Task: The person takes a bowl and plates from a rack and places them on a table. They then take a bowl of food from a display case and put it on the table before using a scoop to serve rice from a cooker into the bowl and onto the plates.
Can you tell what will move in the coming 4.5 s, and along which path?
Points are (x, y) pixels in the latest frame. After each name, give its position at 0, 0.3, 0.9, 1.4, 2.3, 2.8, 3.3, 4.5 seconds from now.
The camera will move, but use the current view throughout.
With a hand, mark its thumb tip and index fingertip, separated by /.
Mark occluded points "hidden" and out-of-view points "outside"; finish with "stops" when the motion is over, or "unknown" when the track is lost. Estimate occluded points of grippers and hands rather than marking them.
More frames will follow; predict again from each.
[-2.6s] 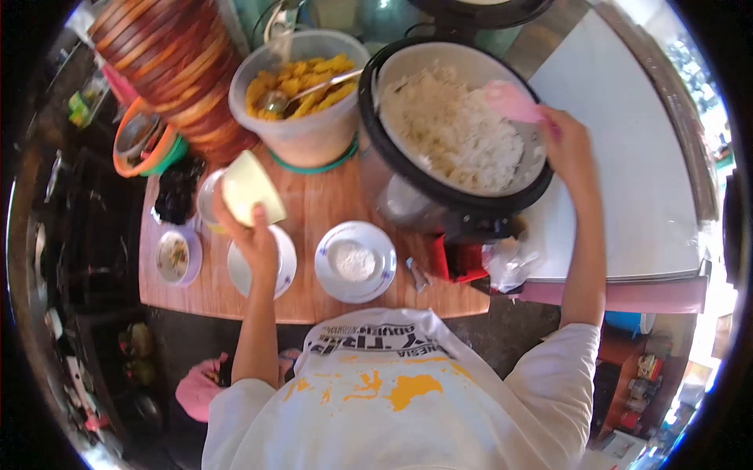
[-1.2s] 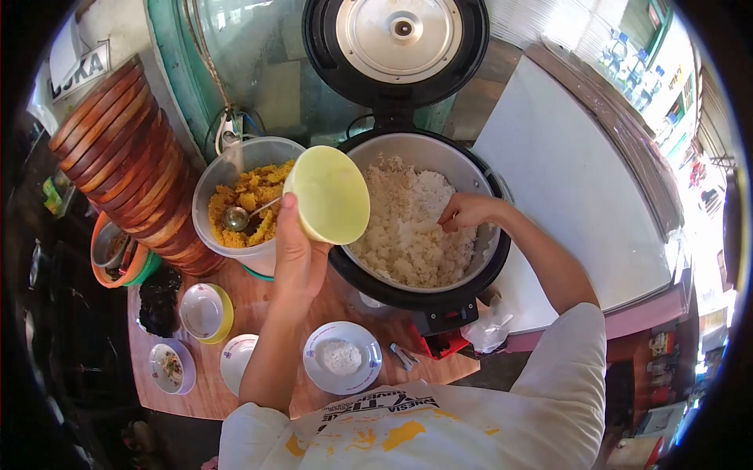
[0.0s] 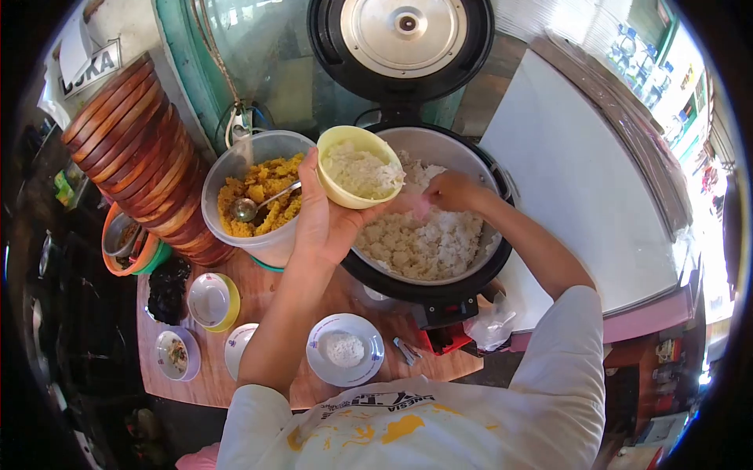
pale yellow plastic bowl: (359, 167) (343, 170) (374, 181) (407, 173) (409, 172) (398, 168) (395, 173) (388, 164)
pink rice scoop: (418, 206) (418, 200) (419, 188) (421, 173) (436, 183) (453, 148) (424, 175) (451, 151)
left hand: (307, 149)/(356, 143) (291, 150)/(336, 145) (339, 157)/(368, 156) (378, 149)/(415, 152) (384, 147)/(417, 153) (367, 143)/(403, 148) (363, 149)/(398, 152) (343, 138)/(385, 139)
right hand: (433, 199)/(429, 198) (421, 235)/(421, 233) (474, 181)/(479, 190) (458, 214)/(449, 174) (466, 203)/(463, 194) (476, 179)/(470, 169) (452, 193)/(447, 180) (473, 185)/(471, 179)

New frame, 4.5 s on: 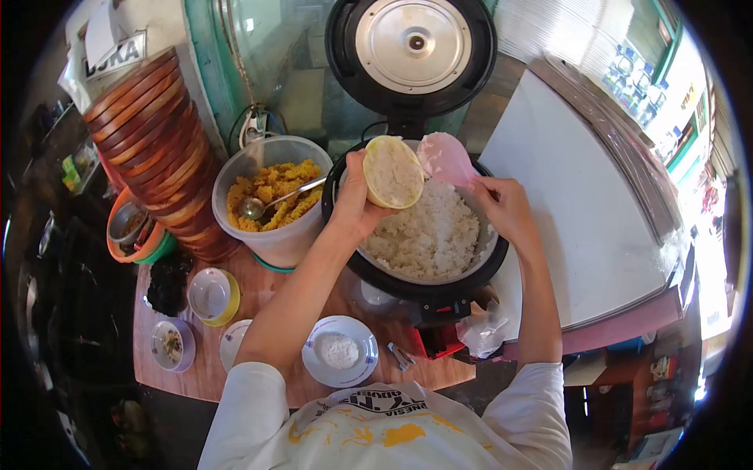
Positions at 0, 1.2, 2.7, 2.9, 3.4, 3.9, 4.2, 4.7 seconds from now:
pale yellow plastic bowl: (392, 173) (245, 359) (402, 222) stops
pink rice scoop: (451, 162) (477, 185) (454, 237) stops
white plate with purple pattern: (237, 342) (237, 342) (237, 342) (237, 342) (250, 356) (263, 322) (274, 322) (274, 322)
white plate with purple pattern: (340, 351) (340, 351) (340, 351) (340, 351) (340, 354) (275, 387) (225, 387) (216, 377)
left hand: (354, 142)/(391, 147) (231, 361)/(223, 354) (310, 337)/(297, 325) (261, 385)/(254, 384) (260, 377)/(247, 372) (253, 356)/(253, 349) (203, 396)/(216, 392) (210, 392)/(212, 388)
right hand: (468, 192)/(468, 187) (481, 219)/(482, 206) (427, 351)/(420, 346) (376, 380)/(379, 386) (367, 371)/(367, 363) (317, 394)/(313, 390) (257, 390)/(256, 389) (248, 374)/(255, 380)

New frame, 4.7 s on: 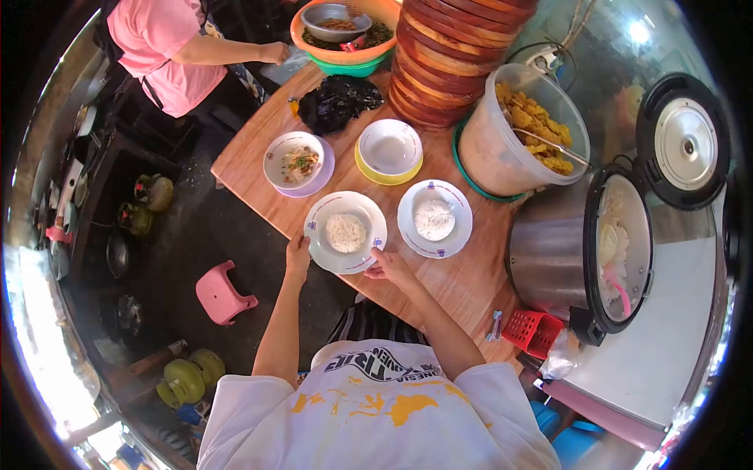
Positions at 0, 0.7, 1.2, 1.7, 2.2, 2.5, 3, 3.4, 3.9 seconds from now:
pale yellow plastic bowl: (607, 244) (607, 244) (607, 244) (613, 254) (651, 225) (663, 219) (551, 200) (553, 193) (679, 114)
pink rice scoop: (616, 286) (616, 286) (616, 286) (643, 276) (671, 265) (675, 252) hidden hidden hidden
black and silver rice cooker lid: (685, 145) (685, 145) (685, 145) (685, 145) (685, 145) (685, 145) (680, 139) (684, 145) (683, 204)
left hand: (308, 238)/(312, 233) (316, 329)/(317, 329) (447, 257)/(449, 253) (601, 263)/(620, 239) (654, 246)/(665, 205) (682, 232)/(679, 184) (571, 193)/(551, 162) (566, 186)/(542, 146) (690, 109)/(665, 61)
right hand: (375, 250)/(370, 258) (441, 250)/(429, 255) (549, 319)/(540, 318) (618, 285)/(620, 283) (663, 294)/(663, 287) (673, 276)/(674, 272) unknown

